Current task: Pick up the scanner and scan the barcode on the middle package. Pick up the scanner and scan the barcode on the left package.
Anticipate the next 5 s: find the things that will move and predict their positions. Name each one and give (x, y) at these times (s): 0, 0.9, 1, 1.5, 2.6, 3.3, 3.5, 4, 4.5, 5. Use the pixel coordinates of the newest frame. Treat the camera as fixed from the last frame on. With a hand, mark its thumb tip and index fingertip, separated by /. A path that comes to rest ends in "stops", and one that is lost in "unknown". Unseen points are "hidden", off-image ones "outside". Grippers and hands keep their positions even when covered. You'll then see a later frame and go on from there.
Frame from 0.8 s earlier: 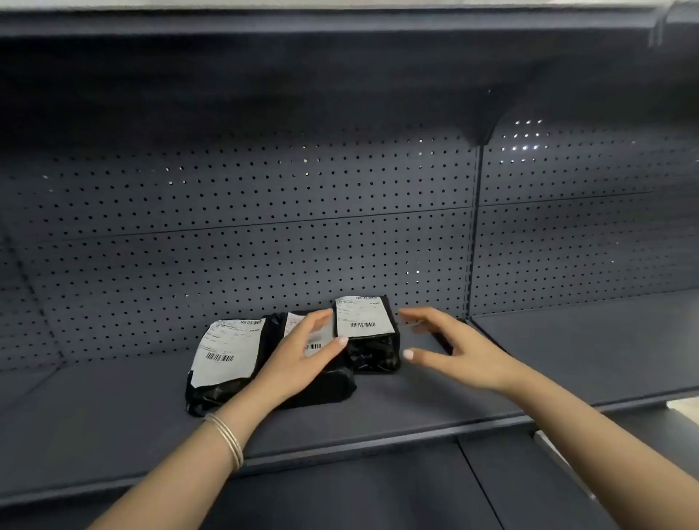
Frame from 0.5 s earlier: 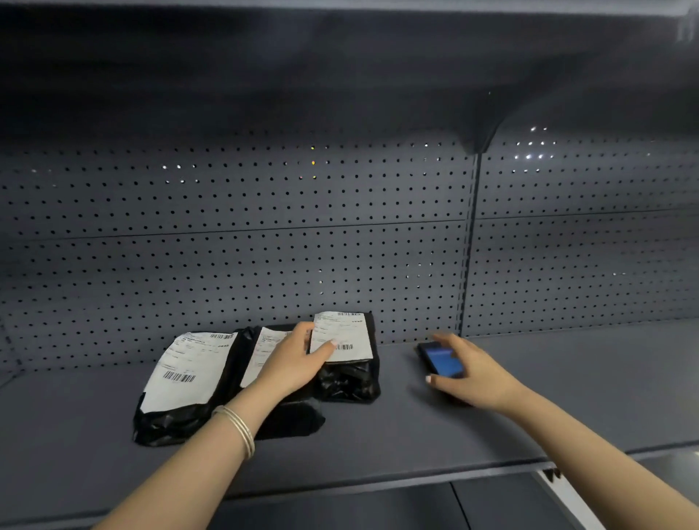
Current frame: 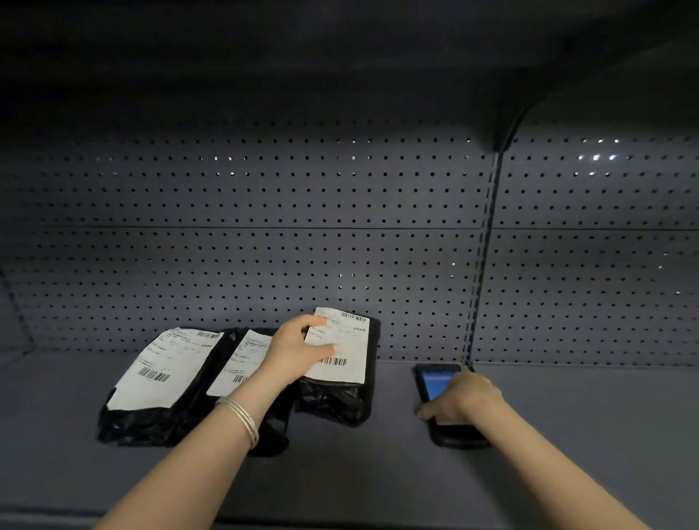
black handheld scanner with blue screen: (450, 404) (472, 391) (476, 396) (483, 395) (429, 391) (287, 366) (274, 364) (273, 364) (278, 356) (293, 355)
small black package with white label: (339, 364) (353, 346) (354, 348) (351, 349) (340, 372) (337, 379) stops
left hand: (337, 348)/(326, 322) (340, 356)/(337, 321) (340, 357)/(337, 322) (340, 356)/(334, 320) (335, 349)/(325, 330) (240, 354)/(240, 333) (238, 362)/(240, 339) (240, 358)/(242, 341) (240, 342)/(234, 337) (237, 325)/(219, 340)
right hand: (416, 417)/(450, 413) (429, 400)/(460, 404) (431, 400)/(465, 408) (440, 402)/(465, 401) (390, 400)/(424, 401) (252, 368)/(294, 364) (233, 365)/(281, 363) (233, 363)/(276, 362) (242, 359)/(286, 362) (262, 358)/(301, 361)

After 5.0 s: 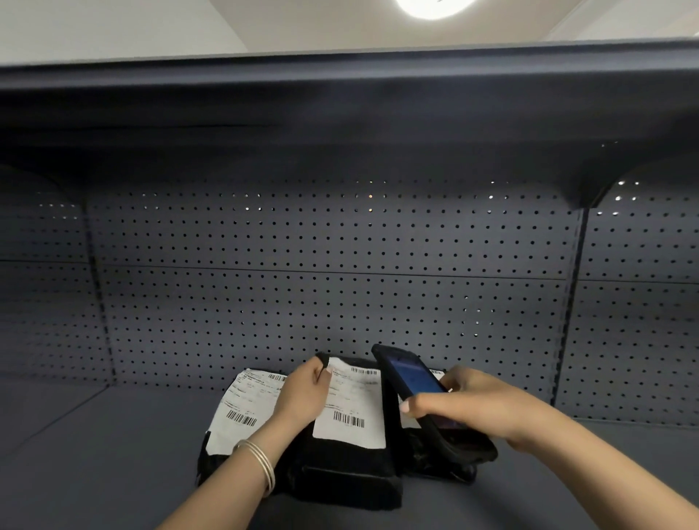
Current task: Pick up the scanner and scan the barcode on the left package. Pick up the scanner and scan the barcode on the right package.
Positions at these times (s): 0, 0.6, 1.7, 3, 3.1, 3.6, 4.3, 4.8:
black handheld scanner with blue screen: (431, 403) (454, 409) (463, 404) (316, 404) (317, 398) (372, 432) (395, 431) (365, 391)
boxy black package with white label: (351, 427) (353, 400) (357, 414) (355, 441) stops
soft black package with long white label: (244, 422) (244, 422) (244, 422) (256, 400) (254, 394) (267, 406) (271, 399) (275, 422)
left hand: (329, 367)/(316, 383) (323, 356)/(317, 379) (330, 363)/(319, 381) (246, 350)/(246, 365) (245, 347)/(247, 359) (255, 366)/(261, 356) (254, 350)/(250, 369) (273, 378)/(266, 382)
right hand: (401, 406)/(435, 410) (419, 427)/(457, 433) (423, 409)/(459, 425) (277, 409)/(323, 416) (280, 407)/(326, 406) (330, 448)/(379, 459) (347, 443)/(394, 445) (331, 385)/(370, 394)

